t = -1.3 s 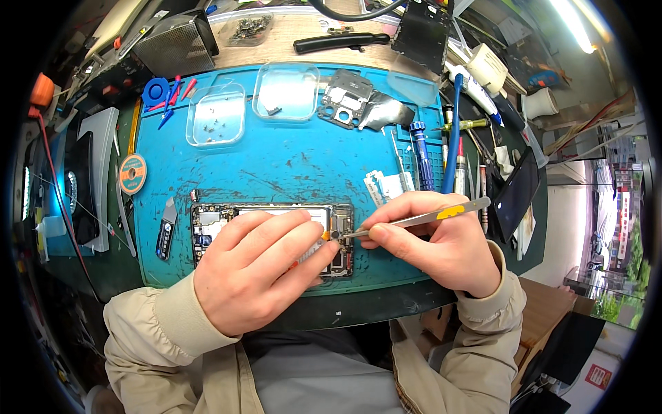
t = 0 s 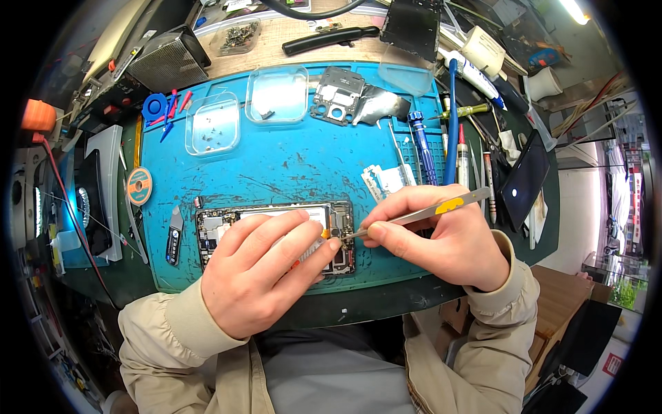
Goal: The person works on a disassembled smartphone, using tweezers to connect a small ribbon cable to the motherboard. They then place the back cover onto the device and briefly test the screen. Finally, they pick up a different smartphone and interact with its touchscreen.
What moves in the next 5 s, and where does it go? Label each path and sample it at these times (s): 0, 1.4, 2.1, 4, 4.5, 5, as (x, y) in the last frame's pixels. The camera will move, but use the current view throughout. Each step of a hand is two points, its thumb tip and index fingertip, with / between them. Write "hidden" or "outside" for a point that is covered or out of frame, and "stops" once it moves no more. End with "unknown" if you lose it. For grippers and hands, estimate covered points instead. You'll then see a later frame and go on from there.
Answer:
left hand: (302, 276)/(332, 246) (302, 265)/(328, 239) (303, 269)/(328, 239) (303, 263)/(326, 224) (294, 262)/(329, 223) (293, 262)/(328, 221)
right hand: (378, 231)/(372, 228) (378, 226)/(373, 221) (376, 225)/(373, 219) (375, 219)/(367, 209) (371, 217)/(367, 205) (368, 219)/(364, 208)

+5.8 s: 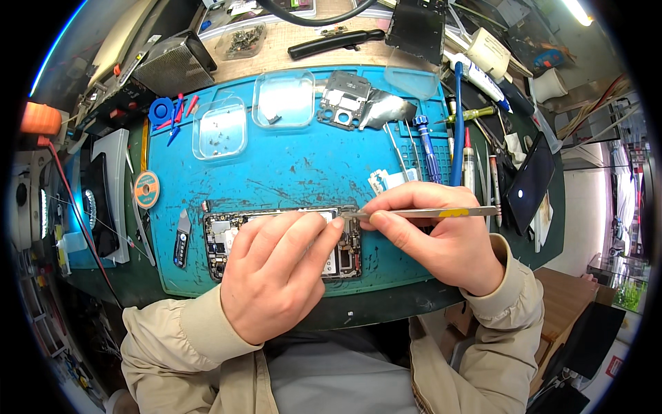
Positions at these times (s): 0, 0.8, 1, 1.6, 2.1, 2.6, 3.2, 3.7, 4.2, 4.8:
metal tweezers with yellow label: (422, 213) (419, 221) (422, 223) (418, 230) (419, 232) (419, 230) (414, 225) (435, 211) (392, 243) (390, 249)
left hand: (296, 266)/(334, 222) (300, 260)/(330, 223) (299, 260)/(329, 223) (299, 255)/(326, 222) (295, 256)/(329, 222) (306, 253)/(323, 222) (305, 250)/(327, 219) (309, 276)/(335, 231) (321, 292)/(339, 239) (331, 294)/(336, 245)
right hand: (376, 222)/(372, 211) (376, 226)/(373, 215) (376, 229)/(374, 218) (375, 233)/(373, 221) (377, 232)/(374, 222) (375, 232)/(372, 219) (372, 224)/(368, 212) (391, 205)/(391, 186) (394, 258)/(371, 227) (392, 262)/(371, 233)

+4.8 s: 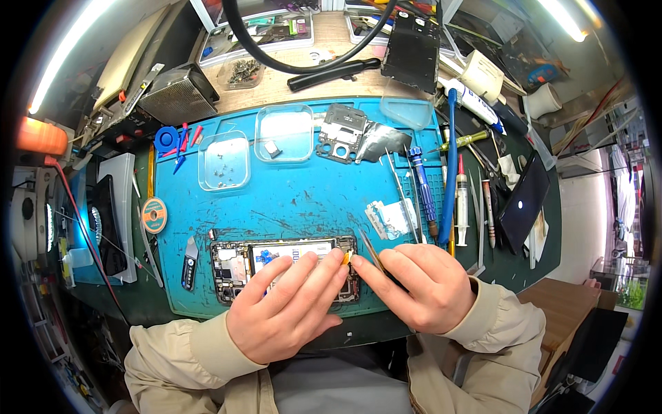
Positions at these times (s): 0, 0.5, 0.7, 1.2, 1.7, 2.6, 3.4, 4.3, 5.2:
smartphone with open back: (284, 271) (284, 271) (284, 271) (284, 271) (284, 271) (284, 271) (284, 271) (287, 258) (222, 202)
metal tweezers with yellow label: (387, 274) (385, 271) (385, 270) (385, 269) (385, 268) (386, 273) (407, 242) (410, 216) (410, 216)
left hand: (331, 316)/(336, 271) (324, 316)/(338, 271) (323, 316)/(337, 272) (324, 308)/(339, 265) (320, 306)/(341, 264) (312, 294)/(337, 262) (324, 308)/(348, 271) (181, 297)/(161, 275) (221, 231)/(221, 171)
right hand: (389, 286)/(368, 259) (388, 286)/(368, 260) (388, 286)/(368, 259) (387, 285)/(369, 257) (386, 283)/(368, 255) (390, 285)/(368, 261) (408, 253)/(387, 222) (332, 286)/(315, 212) (277, 175)/(253, 147)

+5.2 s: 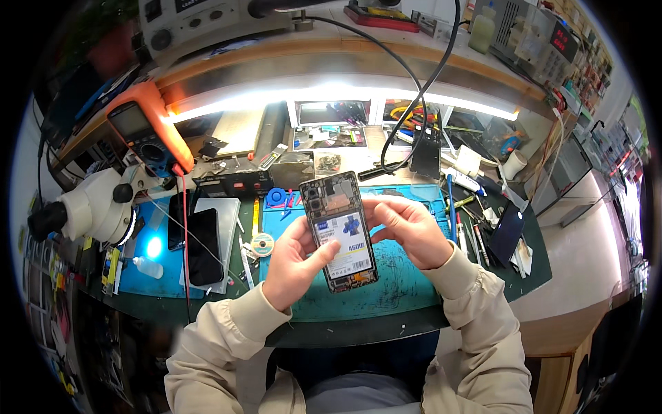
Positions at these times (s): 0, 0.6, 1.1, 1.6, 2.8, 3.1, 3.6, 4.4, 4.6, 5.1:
smartphone with open back: (339, 231) (343, 249) (344, 249) (348, 254) (350, 257) (352, 258) (328, 234) (324, 229) (326, 250) (336, 229)
left hand: (337, 246)/(333, 218) (342, 270)/(338, 242) (342, 273)/(337, 244) (346, 276)/(341, 246) (350, 274)/(346, 244) unknown
right hand: (377, 215)/(356, 205) (363, 239)/(358, 232) (364, 239)/(357, 233) (366, 238)/(365, 239) (364, 236)/(361, 238) (364, 237)/(359, 235) (360, 242)/(344, 229) (361, 241)/(344, 243) (357, 251)/(336, 265) (369, 241)/(366, 219)

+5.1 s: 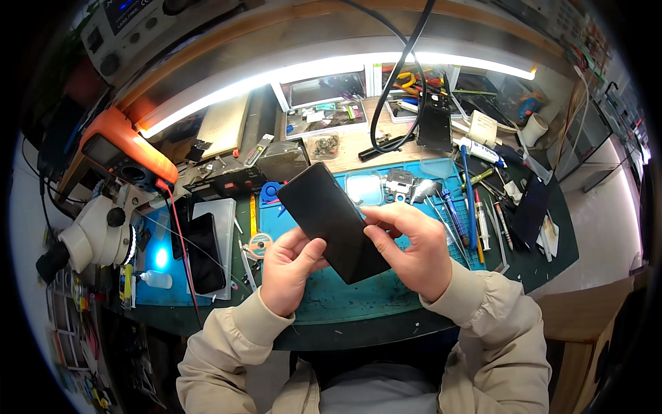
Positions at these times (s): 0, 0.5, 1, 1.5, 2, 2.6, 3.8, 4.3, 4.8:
left hand: (317, 240)/(323, 223) (318, 246)/(326, 230) (318, 247)/(324, 227) (317, 246)/(324, 226) (318, 247)/(323, 227) (317, 247)/(323, 227) (316, 242)/(325, 221) (347, 268)/(353, 251) (333, 258)/(351, 253)
right hand: (370, 234)/(364, 210) (370, 235)/(365, 215) (369, 238)/(364, 219) (369, 238)/(365, 219) (368, 238)/(363, 219) (368, 238)/(364, 220) (366, 242)/(357, 225) (368, 240)/(356, 222) (371, 234)/(357, 219)

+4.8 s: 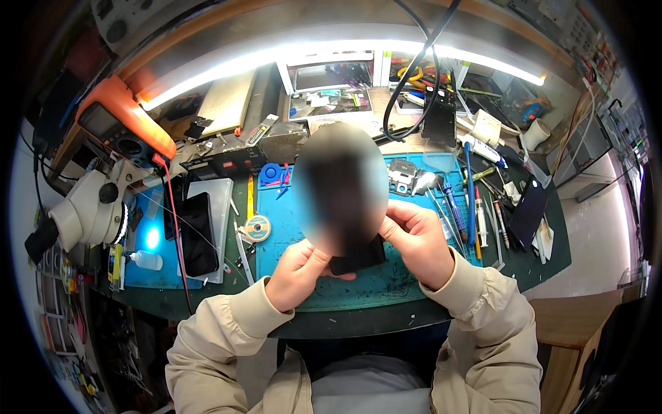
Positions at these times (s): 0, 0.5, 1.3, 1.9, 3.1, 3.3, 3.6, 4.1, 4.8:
smartphone with open back: (346, 215) (331, 215) (382, 263) (368, 279) (362, 271) stops
tiny silver phone component: hidden hidden (315, 242) (315, 242) (320, 233) (329, 242) (331, 238) (330, 239) (359, 219)
left hand: (334, 244)/(351, 240) (345, 269)/(352, 242) (265, 191)/(276, 179) (298, 250)/(295, 228) (315, 238)/(320, 222) (320, 242)/(324, 220) (322, 242)/(326, 214) (324, 244)/(327, 212) (286, 252)/(290, 205)
right hand: (375, 221)/(361, 206) (358, 238)/(355, 218) (416, 278)/(417, 264) (391, 296)/(384, 279) (395, 280)/(390, 265) (359, 257)/(351, 242) (342, 240)/(338, 231) (343, 239)/(341, 232) (451, 221)/(456, 210)

